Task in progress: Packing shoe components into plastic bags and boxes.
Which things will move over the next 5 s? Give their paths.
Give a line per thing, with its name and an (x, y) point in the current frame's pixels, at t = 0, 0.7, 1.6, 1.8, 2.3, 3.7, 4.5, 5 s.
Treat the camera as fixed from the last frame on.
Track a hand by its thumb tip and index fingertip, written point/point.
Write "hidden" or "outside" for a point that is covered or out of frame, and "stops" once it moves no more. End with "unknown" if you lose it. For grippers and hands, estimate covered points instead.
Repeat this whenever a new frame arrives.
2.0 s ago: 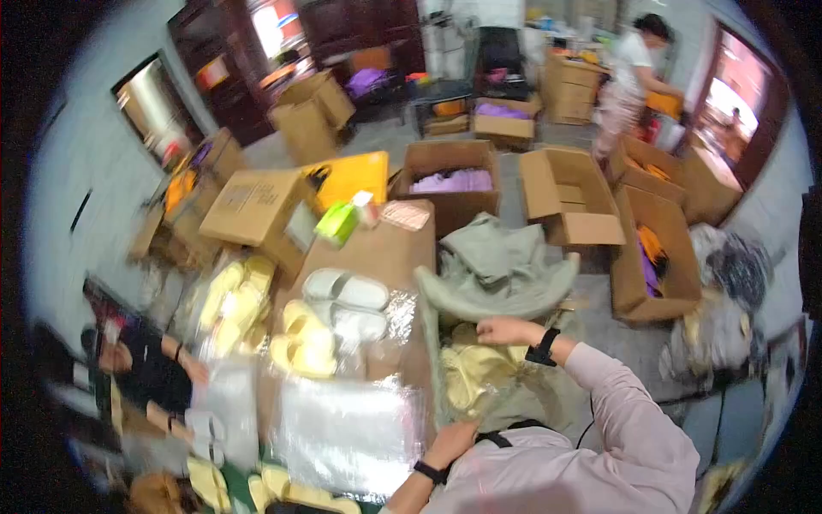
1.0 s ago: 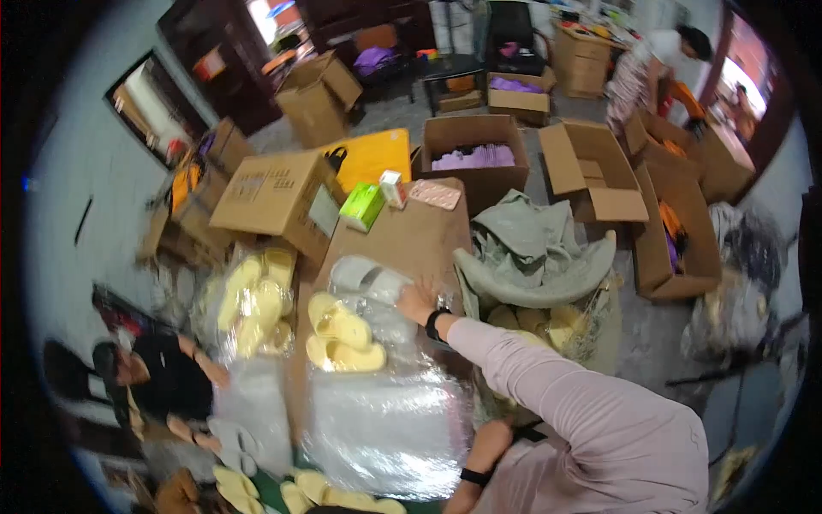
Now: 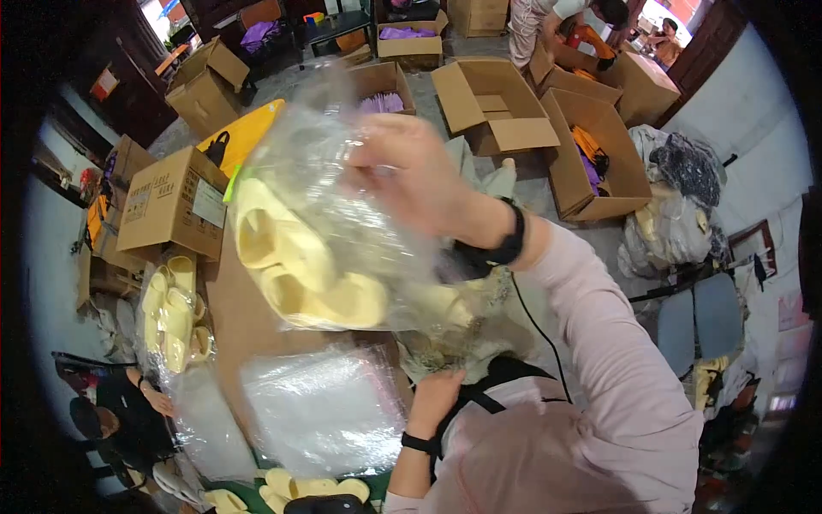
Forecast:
bagged yellow and white slippers: (312, 238) (433, 294) (436, 292) (428, 288) stops
red plastic stool: hidden hidden hidden hidden (481, 459) (523, 414) (607, 403) (617, 397)
large green woven sack: (469, 315) (452, 290) (446, 298) (466, 300) (455, 295) stops
left hand: (456, 384)/(458, 378) (468, 390)/(470, 383) (440, 368)/(445, 350) (420, 383)/(416, 371) (476, 426)/(473, 422) (528, 367)/(528, 374) (545, 364)/(541, 363) (580, 365)/(580, 361)
right hand: (352, 156)/(361, 159) (431, 310)/(443, 313) (491, 320)/(511, 319) (509, 304)/(525, 304) (422, 373)/(405, 374) unknown

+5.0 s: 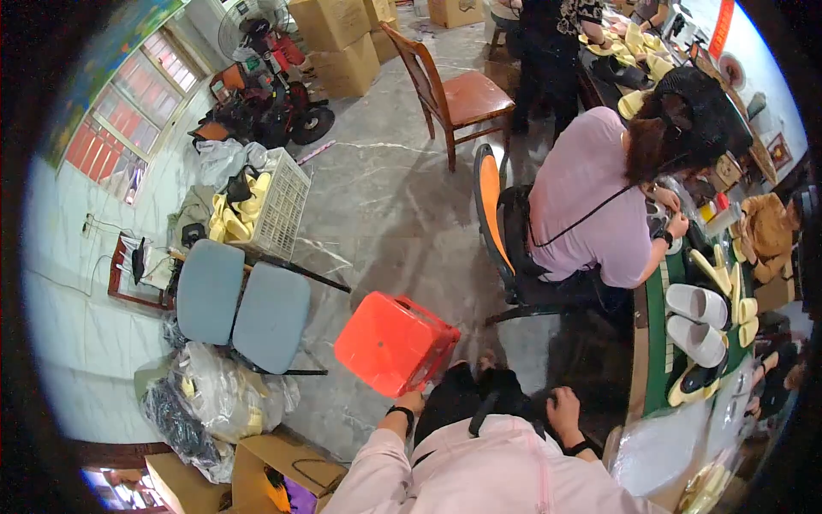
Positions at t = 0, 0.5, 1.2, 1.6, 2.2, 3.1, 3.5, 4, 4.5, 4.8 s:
red plastic stool: (394, 344) (385, 338) (367, 322) (364, 326) (359, 216) (326, 184) (323, 209) (321, 249) (320, 303) (320, 303)
large green woven sack: (509, 491) (509, 491) (509, 491) (509, 491) (509, 491) (509, 491) (509, 491) (509, 491) (529, 486) (501, 485)
left hand: (423, 399)/(419, 397) (434, 392)/(430, 390) (389, 382)/(380, 380) (364, 374)/(365, 384) (413, 283)/(400, 284) (336, 265)/(341, 267) (400, 307)/(408, 310) (489, 381)/(489, 375) (556, 462)/(547, 456) (550, 492)/(545, 485)
right hand: (551, 401)/(555, 394) (542, 375)/(541, 367) (537, 379)/(541, 376) (551, 405)/(552, 403) (526, 378)/(531, 380) (410, 406)/(413, 410) (388, 400)/(389, 400) (412, 443)/(404, 443) (506, 505)/outside (504, 494)/(499, 493)

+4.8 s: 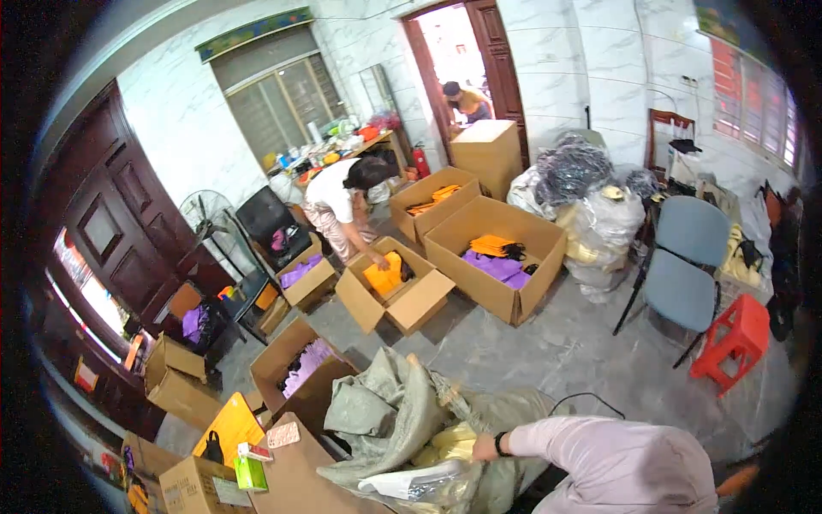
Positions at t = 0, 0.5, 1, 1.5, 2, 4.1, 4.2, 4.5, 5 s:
large green woven sack: (469, 456) (462, 463) (459, 454) (446, 455) (440, 460) (448, 472) (454, 472) (451, 478) (453, 469)
left hand: (429, 492)/(439, 492) (404, 509)/(409, 508) outside/(389, 513) outside/(364, 513) outside outside outside outside (356, 496)/(355, 499)
right hand: (481, 459)/(482, 455) (482, 436)/(482, 430) (477, 398)/(481, 383) (410, 373)/(424, 378) (407, 380)/(413, 379) (414, 368)/(434, 370) (421, 366)/(437, 368) (438, 374)/(440, 377) (446, 356)/(446, 359)

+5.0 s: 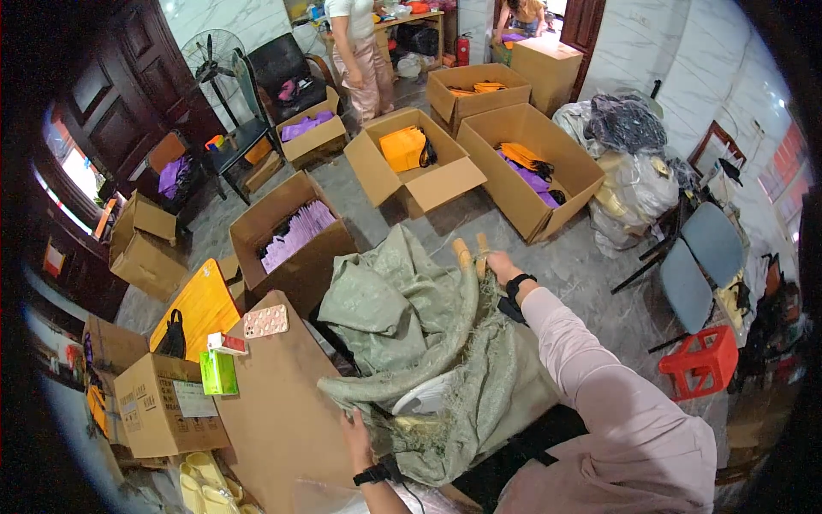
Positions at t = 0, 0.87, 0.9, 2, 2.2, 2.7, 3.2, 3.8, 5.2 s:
large green woven sack: (452, 385) (468, 380) (465, 380) (466, 377) (461, 374) (463, 383) stops
left hand: (354, 410)/(346, 410) (329, 378)/(333, 378) (332, 375)/(334, 374) (322, 384)/(338, 379) (328, 389)/(340, 386) (331, 387)/(344, 392) (336, 388)/(333, 397) (334, 388)/(331, 391) (327, 390)/(325, 393)
right hand: (482, 256)/(480, 260) (457, 240)/(471, 247) (462, 238)/(474, 244) (451, 242)/(457, 243) (448, 242)/(453, 240) (460, 237)/(461, 230) (478, 243)/(470, 234) (479, 239)/(474, 241) (473, 248)/(471, 252)

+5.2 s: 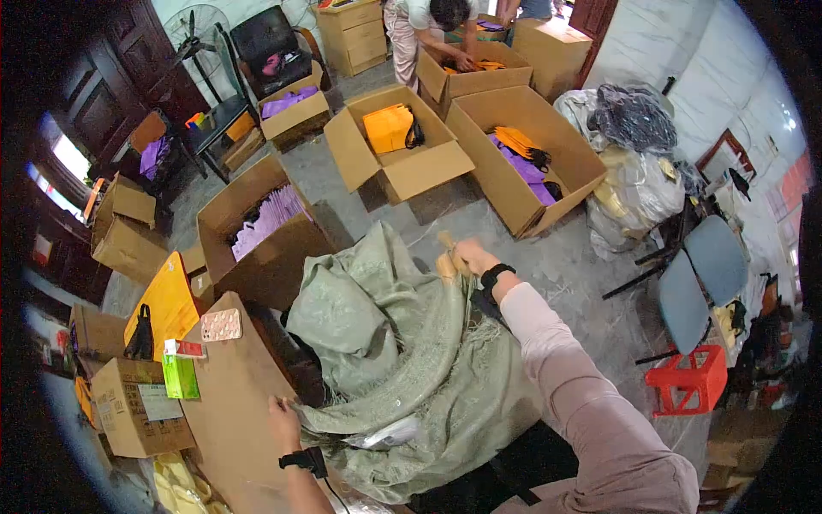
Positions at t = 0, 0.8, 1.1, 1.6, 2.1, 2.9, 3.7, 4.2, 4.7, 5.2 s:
large green woven sack: (430, 405) (436, 404) (437, 403) (435, 402) (452, 389) (440, 411) (416, 436) (421, 436) (423, 442) (440, 440)
wooden chair with curved backrest: (405, 382) (405, 382) (405, 382) (405, 382) (405, 382) (405, 382) (405, 382) (405, 382) (405, 382) (401, 404)
left hand: (283, 400)/(282, 402) (289, 395)/(286, 397) (288, 396)/(286, 399) (286, 397)/(283, 399) (419, 304)/(412, 304) (452, 444)/(454, 427) (463, 454)/(454, 452) (341, 429)/(336, 435) (344, 431)/(342, 431) (398, 484)/(411, 483)
right hand: (452, 248)/(451, 251) (463, 236)/(461, 238) (480, 265)/(484, 265) (457, 255)/(460, 261) (439, 236)/(439, 238) (494, 439)/(497, 426) (355, 401)/(372, 388) (311, 397)/(327, 394) (314, 431)/(311, 428) (405, 412)/(395, 395)

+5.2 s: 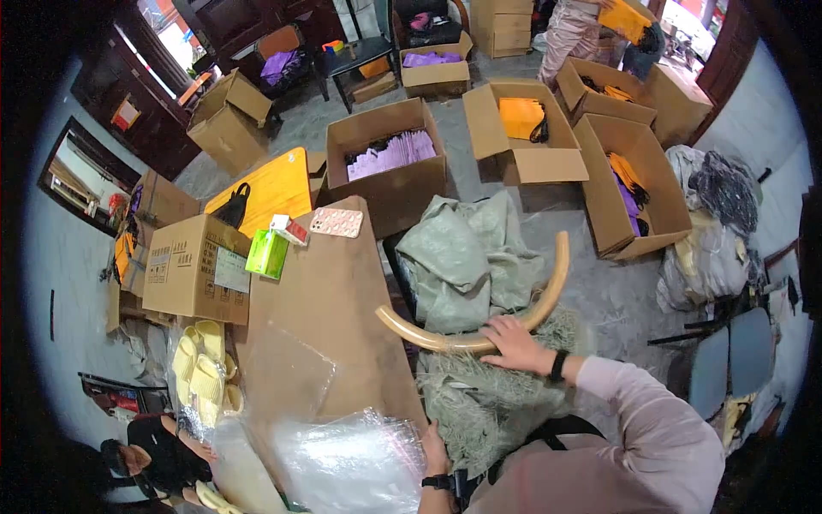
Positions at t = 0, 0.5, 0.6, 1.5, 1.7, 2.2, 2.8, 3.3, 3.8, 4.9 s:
large green woven sack: (488, 392) (490, 395) (492, 393) (504, 392) (511, 400) (514, 381) (512, 377) (491, 385) (471, 399) (495, 369)
wooden chair with curved backrest: (485, 339) (473, 317) (476, 299) (481, 268) stops
left hand: (432, 421)/(444, 424) (456, 446)/(444, 441) (459, 447)/(446, 442) (438, 457)/(446, 448) (408, 457)/(415, 436) (400, 453)/(410, 431) (431, 448)/(431, 437) (438, 469)/(425, 452) (438, 474)/(410, 458) (470, 468)/(440, 453)
right hand: (486, 348)/(485, 329) (490, 323)/(481, 310) (492, 301)/(485, 293) (544, 363)/(534, 354) (576, 349)/(562, 339) (591, 307)/(586, 305) (609, 302)/(612, 283) (467, 336)/(468, 337) (421, 308)/(396, 291) (568, 355)/(567, 346)

